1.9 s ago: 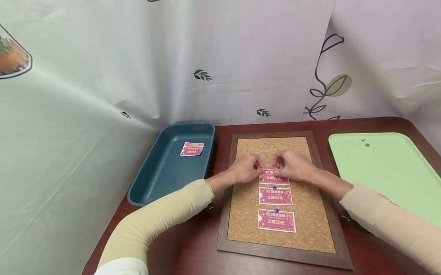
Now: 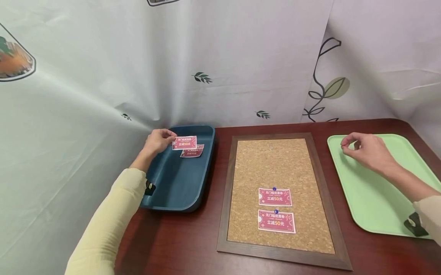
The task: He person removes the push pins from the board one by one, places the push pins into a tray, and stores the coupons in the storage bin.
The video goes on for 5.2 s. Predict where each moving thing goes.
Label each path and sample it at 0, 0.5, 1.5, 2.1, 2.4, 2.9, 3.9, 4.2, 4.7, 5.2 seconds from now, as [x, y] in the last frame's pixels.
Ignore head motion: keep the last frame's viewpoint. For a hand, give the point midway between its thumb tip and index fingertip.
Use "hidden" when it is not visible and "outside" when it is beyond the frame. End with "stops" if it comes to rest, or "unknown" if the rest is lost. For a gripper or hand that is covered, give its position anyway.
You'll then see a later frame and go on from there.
pink coupon: [185, 143] [190, 152] [189, 158] stops
pink push pin: [342, 148] [356, 151] [371, 152] stops
left hand: [170, 137] [176, 146] [172, 141] [172, 128] [182, 123] [207, 125] [251, 162] [256, 174] [261, 186] [262, 191]
right hand: [344, 148] [358, 152] [376, 152] [381, 139] [371, 133] [333, 137] [282, 173] [278, 181] [273, 189] [273, 191]

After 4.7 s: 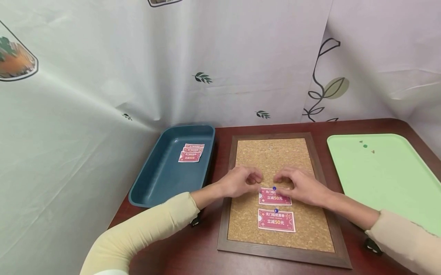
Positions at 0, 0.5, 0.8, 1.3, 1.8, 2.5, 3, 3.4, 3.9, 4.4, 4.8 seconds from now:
left hand: [261, 185] [262, 190] [262, 192] [262, 193] [262, 194] [261, 196] [261, 194] [261, 193] [261, 192] [261, 190] [260, 188]

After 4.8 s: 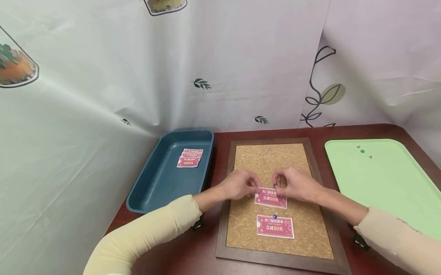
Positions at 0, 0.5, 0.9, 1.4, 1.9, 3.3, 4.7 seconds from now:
pink coupon: [271, 198] [266, 189] [252, 177] [218, 161] [192, 156] [186, 165] [186, 167]
blue push pin: [275, 186] [282, 175] [292, 168] [316, 158] [344, 156] [366, 160] [369, 158]
left hand: [258, 192] [254, 182] [239, 170] [206, 153] [180, 149] [175, 160] [190, 141]
right hand: [275, 189] [281, 179] [292, 172] [318, 162] [346, 156] [370, 160] [373, 149]

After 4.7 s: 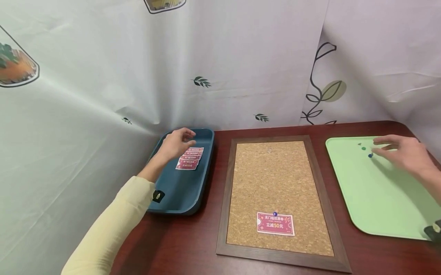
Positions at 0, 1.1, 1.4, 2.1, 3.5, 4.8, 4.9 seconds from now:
left hand: [190, 139] [238, 170] [247, 188] [258, 212] [260, 219] stops
right hand: [375, 147] [298, 169] [282, 193] [272, 216] stops

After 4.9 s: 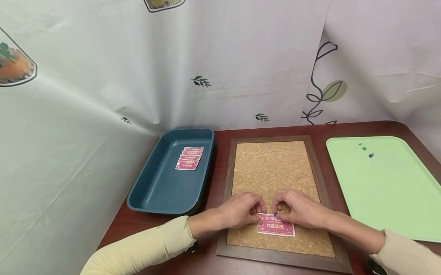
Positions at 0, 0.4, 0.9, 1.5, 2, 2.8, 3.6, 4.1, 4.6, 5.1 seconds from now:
pink coupon: [276, 225] [276, 225] [276, 225] [276, 225] [276, 225] [276, 225] [276, 226] [270, 219] [256, 196] [222, 164]
blue push pin: [276, 214] [275, 214] [275, 214] [274, 214] [274, 213] [275, 213] [275, 212] [279, 207] [293, 192] [316, 177]
left hand: [260, 221] [260, 221] [260, 221] [259, 219] [259, 219] [259, 218] [260, 219] [257, 211] [242, 187] [207, 157]
right hand: [273, 218] [273, 218] [273, 218] [275, 218] [275, 218] [276, 218] [277, 217] [280, 213] [295, 198] [318, 181]

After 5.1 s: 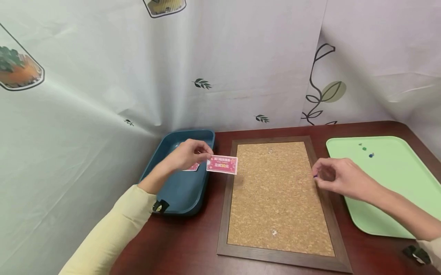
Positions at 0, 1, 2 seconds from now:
pink coupon: [222, 164] [186, 164] [186, 169]
blue push pin: [315, 176] [365, 160] [374, 163]
left hand: [208, 158] [173, 159] [173, 158]
right hand: [317, 180] [368, 162] [378, 165]

